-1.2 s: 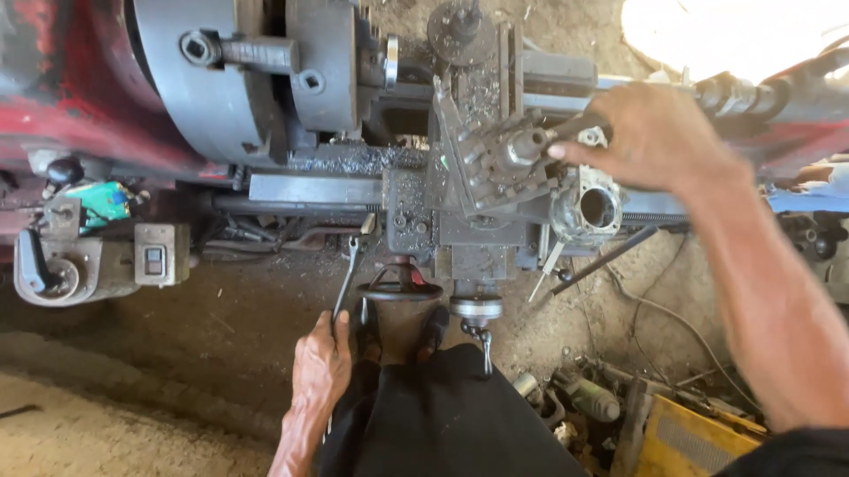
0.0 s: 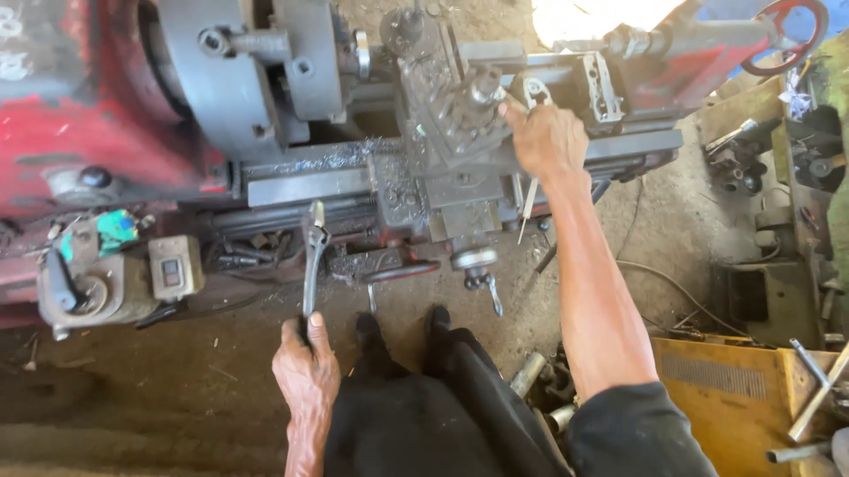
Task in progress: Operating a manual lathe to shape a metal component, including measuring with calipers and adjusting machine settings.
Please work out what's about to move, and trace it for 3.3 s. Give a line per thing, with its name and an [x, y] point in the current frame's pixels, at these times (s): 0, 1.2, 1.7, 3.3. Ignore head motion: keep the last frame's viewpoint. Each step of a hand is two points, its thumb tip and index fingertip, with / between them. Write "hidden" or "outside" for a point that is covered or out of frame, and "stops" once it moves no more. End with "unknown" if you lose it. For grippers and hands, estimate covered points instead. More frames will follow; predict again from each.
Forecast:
metal socket wrench: [313, 265] [601, 136] [644, 140] hidden
left hand: [316, 317]/[314, 331] [591, 178]/[573, 186] [655, 196]/[629, 199] [84, 240]/[67, 236]
right hand: [504, 103]/[534, 144] [655, 135]/[650, 156] [656, 141]/[638, 148] unknown

